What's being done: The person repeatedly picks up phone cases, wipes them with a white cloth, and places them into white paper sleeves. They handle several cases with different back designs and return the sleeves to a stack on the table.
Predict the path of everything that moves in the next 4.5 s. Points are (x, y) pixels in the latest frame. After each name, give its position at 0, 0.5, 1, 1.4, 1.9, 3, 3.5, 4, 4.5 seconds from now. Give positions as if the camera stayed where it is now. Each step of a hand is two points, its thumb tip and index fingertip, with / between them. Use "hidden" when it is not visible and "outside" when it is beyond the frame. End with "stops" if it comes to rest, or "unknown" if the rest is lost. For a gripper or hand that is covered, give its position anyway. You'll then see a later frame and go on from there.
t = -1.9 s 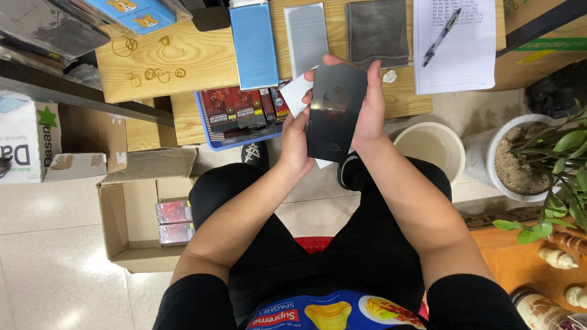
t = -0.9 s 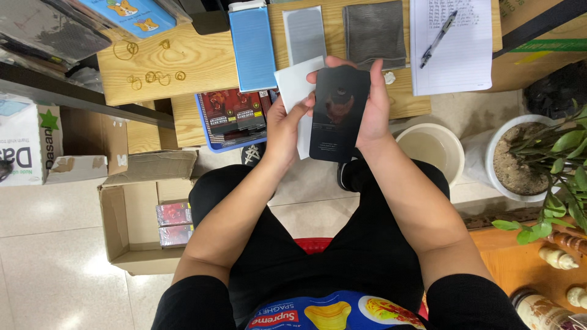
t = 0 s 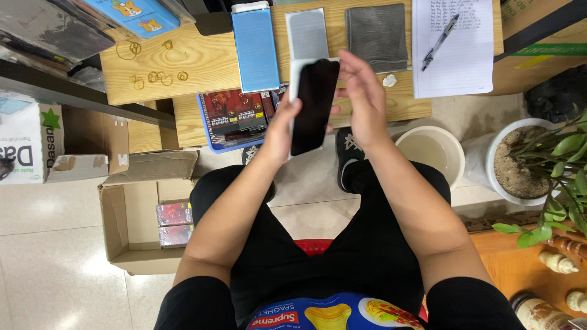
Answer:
black screen protector with eagle logo: (314, 106) (299, 105) (299, 106) (290, 99) (285, 87) (303, 116) (301, 108) (302, 109) (266, 81)
white paper sleeve: (295, 87) (271, 88) (269, 87) (260, 75) (256, 63) (299, 75) (274, 79) (281, 78) (233, 57)
left hand: (301, 106)/(317, 82) (271, 94)/(318, 92) (271, 93)/(315, 92) (261, 83)/(309, 82) (251, 73)/(300, 70) (293, 100)/(316, 98) (273, 98)/(318, 100) (280, 97)/(323, 96) (234, 77)/(283, 71)
right hand: (349, 81)/(341, 58) (358, 75)/(358, 101) (349, 81)/(353, 105) (342, 86)/(339, 72) (276, 180)/(254, 150) (305, 137)/(294, 86) (338, 112)/(344, 53) (327, 118)/(323, 66) (272, 181)/(251, 144)

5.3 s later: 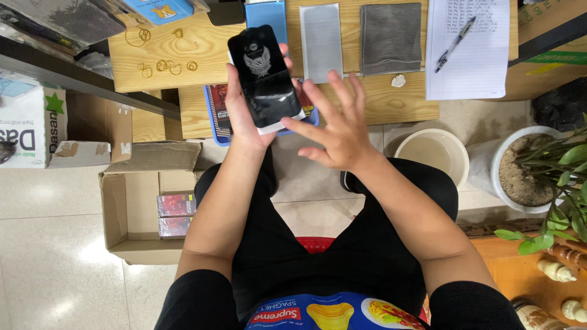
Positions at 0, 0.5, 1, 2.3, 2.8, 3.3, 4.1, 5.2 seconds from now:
black screen protector with eagle logo: (264, 77) (302, 92) (335, 119) (385, 93) (412, 85) (386, 79) (336, 78) hidden
white paper sleeve: (275, 126) (272, 63) (311, 95) (314, 103) (332, 134) (345, 152) (324, 120) (284, 89)
left hand: (231, 68)/(274, 48) (274, 84)/(322, 71) (309, 108)/(352, 109) (313, 97)/(312, 102) (338, 141)/(329, 139) (350, 144)/(351, 142) (331, 104)/(330, 105) (236, 66)/(256, 64)
right hand: (302, 160)/(283, 123) (361, 88)/(349, 58) (365, 117)/(358, 75) (421, 83)/(369, 53) (480, 66)/(403, 37) (436, 67)/(389, 35) (339, 97)/(336, 73) (290, 141)/(293, 156)

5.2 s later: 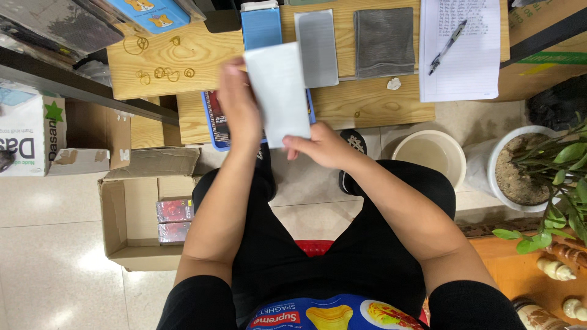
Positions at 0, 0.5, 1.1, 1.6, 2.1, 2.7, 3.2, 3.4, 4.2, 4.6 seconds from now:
white paper sleeve: (278, 94) (326, 115) (321, 127) (257, 64) (264, 50) (262, 48) (249, 46) stops
white paper sleeve: (316, 48) (316, 48) (316, 48) (316, 48) (315, 49) (327, 51) (286, 71) (277, 86) (291, 100) (339, 139)
black screen protector with eagle logo: hidden hidden hidden hidden hidden hidden hidden hidden (291, 35) (354, 83)
left hand: (231, 73)/(251, 71) (320, 104)/(318, 114) (319, 114)/(315, 123) (246, 61)/(250, 61) (256, 52)/(247, 48) (284, 68)/(250, 57) (245, 54)/(282, 40) (238, 65)/(301, 54) (260, 65)/(324, 81) (314, 105)/(370, 116)
right hand: (286, 145)/(289, 160) (354, 81)/(339, 103) (333, 87)/(337, 92) (339, 83)/(341, 86) (319, 78)/(339, 85) (338, 76)/(349, 92) (314, 111)/(323, 123) (296, 130)/(295, 133) (325, 109)/(319, 107) (394, 88)/(349, 57)

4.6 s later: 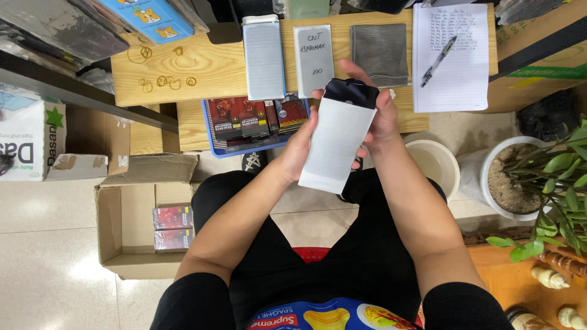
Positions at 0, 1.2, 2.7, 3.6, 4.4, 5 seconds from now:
white paper sleeve: (336, 145) (309, 192) (232, 98) (268, 178) (281, 115) (262, 176)
black screen protector with eagle logo: (350, 93) (318, 135) (264, 118) (276, 122) (302, 145) (274, 121)
left hand: (312, 112)/(366, 124) (294, 116)/(339, 120) (235, 102)/(279, 93) (252, 105)/(285, 98) (285, 128)/(306, 134) (244, 102)/(292, 96)
right hand: (388, 98)/(345, 68) (359, 85)/(327, 72) (279, 206)/(258, 175) (278, 198)/(257, 164) (316, 153)/(295, 119) (278, 221)/(253, 188)

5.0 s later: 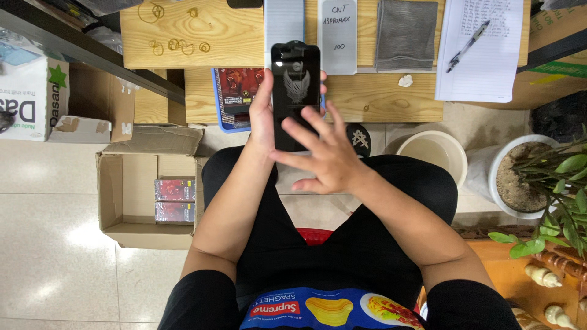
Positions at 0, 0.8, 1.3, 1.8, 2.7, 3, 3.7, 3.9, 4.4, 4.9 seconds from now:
white paper sleeve: (280, 151) (313, 90) (317, 94) (302, 91) (277, 122) (271, 122) (277, 122) (274, 127) (275, 129) (292, 111)
black screen protector with eagle logo: (296, 95) (325, 121) (328, 122) (324, 117) (287, 85) (276, 79) (286, 85) (277, 83) (284, 87) (308, 100)
left hand: (268, 72)/(317, 69) (311, 102)/(341, 102) (314, 104)/(339, 97) (302, 103)/(340, 103) (262, 70)/(308, 62) (251, 67)/(293, 55) (255, 70)/(261, 41) (239, 67)/(250, 40) (250, 72)/(258, 40) (307, 91)/(293, 44)
right hand: (294, 199)/(270, 163) (332, 142)/(312, 101) (332, 139)/(330, 87) (349, 116)/(353, 65) (333, 167)/(310, 123) (332, 179)/(305, 140) (318, 181)/(295, 142) (330, 166)/(313, 125) (327, 174)/(308, 137) (325, 175)/(302, 143)

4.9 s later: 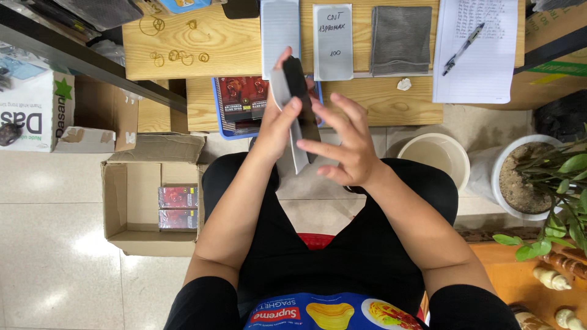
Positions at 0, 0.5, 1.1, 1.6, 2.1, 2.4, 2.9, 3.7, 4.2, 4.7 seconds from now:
white paper sleeve: (288, 119) (320, 130) (306, 120) (309, 131) (313, 134) (313, 134) (313, 136) (328, 127) (316, 166) (320, 171)
black screen protector with eagle logo: (303, 108) (331, 130) (364, 121) (364, 126) (363, 122) (366, 124) (365, 124) (347, 115) (329, 109) (333, 115)
left hand: (301, 99)/(288, 54) (343, 136)/(335, 84) (326, 122)/(308, 76) (322, 125)/(321, 82) (325, 126)/(328, 87) (324, 129)/(331, 92) (330, 131)/(335, 104) (355, 142)/(337, 94) (306, 120)/(347, 107) (309, 119)/(348, 110)
right hand: (321, 181)/(298, 150) (343, 132)/(331, 101) (404, 91)/(369, 67) (405, 96)/(361, 76) (406, 89)/(362, 73) (409, 94)/(361, 77) (412, 94)/(358, 75) (367, 100)/(356, 72) (380, 102)/(364, 76) (373, 114)/(370, 88)

